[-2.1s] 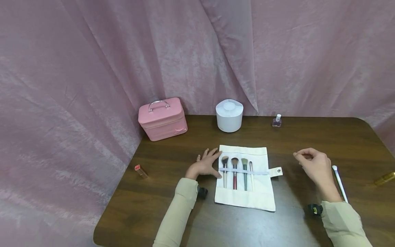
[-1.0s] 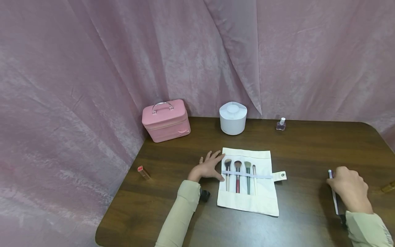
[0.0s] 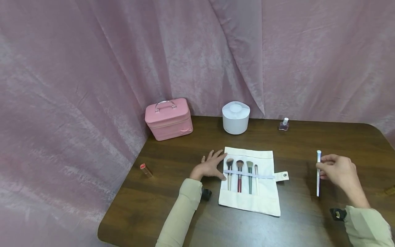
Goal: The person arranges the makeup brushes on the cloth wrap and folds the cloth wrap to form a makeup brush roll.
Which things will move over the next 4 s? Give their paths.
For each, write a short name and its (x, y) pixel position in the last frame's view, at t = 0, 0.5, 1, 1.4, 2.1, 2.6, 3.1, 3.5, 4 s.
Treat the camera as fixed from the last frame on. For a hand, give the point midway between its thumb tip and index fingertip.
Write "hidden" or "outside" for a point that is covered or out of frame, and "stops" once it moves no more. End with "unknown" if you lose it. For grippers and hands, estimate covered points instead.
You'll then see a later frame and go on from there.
small lavender makeup brush: (318, 174) (295, 154) (274, 146) (266, 152) (263, 162) (264, 170) (264, 177) (265, 179) (265, 182)
right hand: (314, 162) (294, 145) (274, 140) (264, 145) (261, 152) (261, 156) (261, 162) (261, 168) (262, 171)

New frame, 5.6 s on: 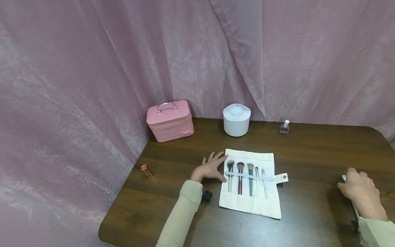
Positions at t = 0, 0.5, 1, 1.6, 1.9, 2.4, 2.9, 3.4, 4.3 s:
long white makeup brush: (352, 201) hidden hidden (308, 169) (292, 159) (278, 150) (271, 152) (270, 163) (273, 178)

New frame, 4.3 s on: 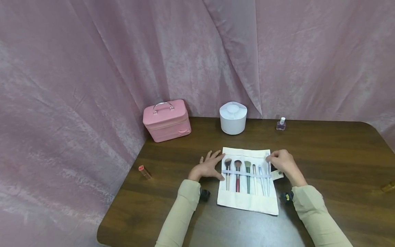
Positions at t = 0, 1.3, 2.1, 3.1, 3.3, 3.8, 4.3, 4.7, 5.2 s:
white cloth brush wrap: (247, 180) (247, 180) (247, 180) (253, 179) (253, 177) (252, 174) stops
long white makeup brush: (268, 175) (264, 156) stops
left hand: (223, 165) (227, 150) (243, 148) (232, 155) (226, 159) (222, 172) (225, 182) (228, 184) (228, 185)
right hand: (265, 160) (257, 162) (226, 200) (244, 201) (251, 200) (264, 200) (270, 196) (270, 190) (272, 185)

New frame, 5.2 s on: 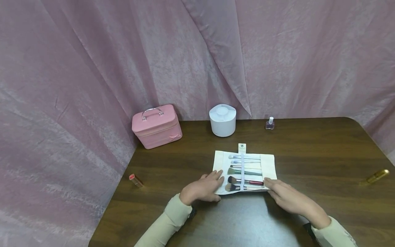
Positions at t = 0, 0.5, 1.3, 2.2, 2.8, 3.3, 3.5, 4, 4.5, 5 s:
left hand: (221, 187) (224, 183) (218, 172) (222, 168) (230, 174) (232, 179) (232, 179) (230, 177) (230, 176) (230, 169)
right hand: (263, 185) (263, 183) (268, 176) (261, 168) (261, 170) (253, 170) (251, 178) (254, 178) (252, 180) (250, 172)

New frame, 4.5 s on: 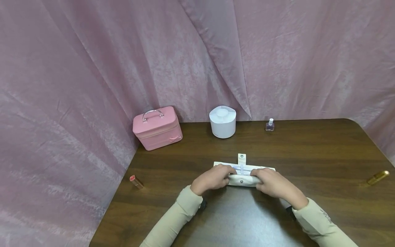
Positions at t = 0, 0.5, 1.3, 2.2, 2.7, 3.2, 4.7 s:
left hand: (230, 177) (230, 170) (235, 174) stops
right hand: (251, 181) (250, 173) (251, 170) (244, 158) (242, 157) (243, 160) (243, 169)

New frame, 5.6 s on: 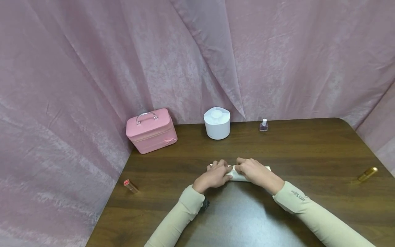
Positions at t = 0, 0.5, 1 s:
right hand: (238, 172) (244, 170) (248, 172)

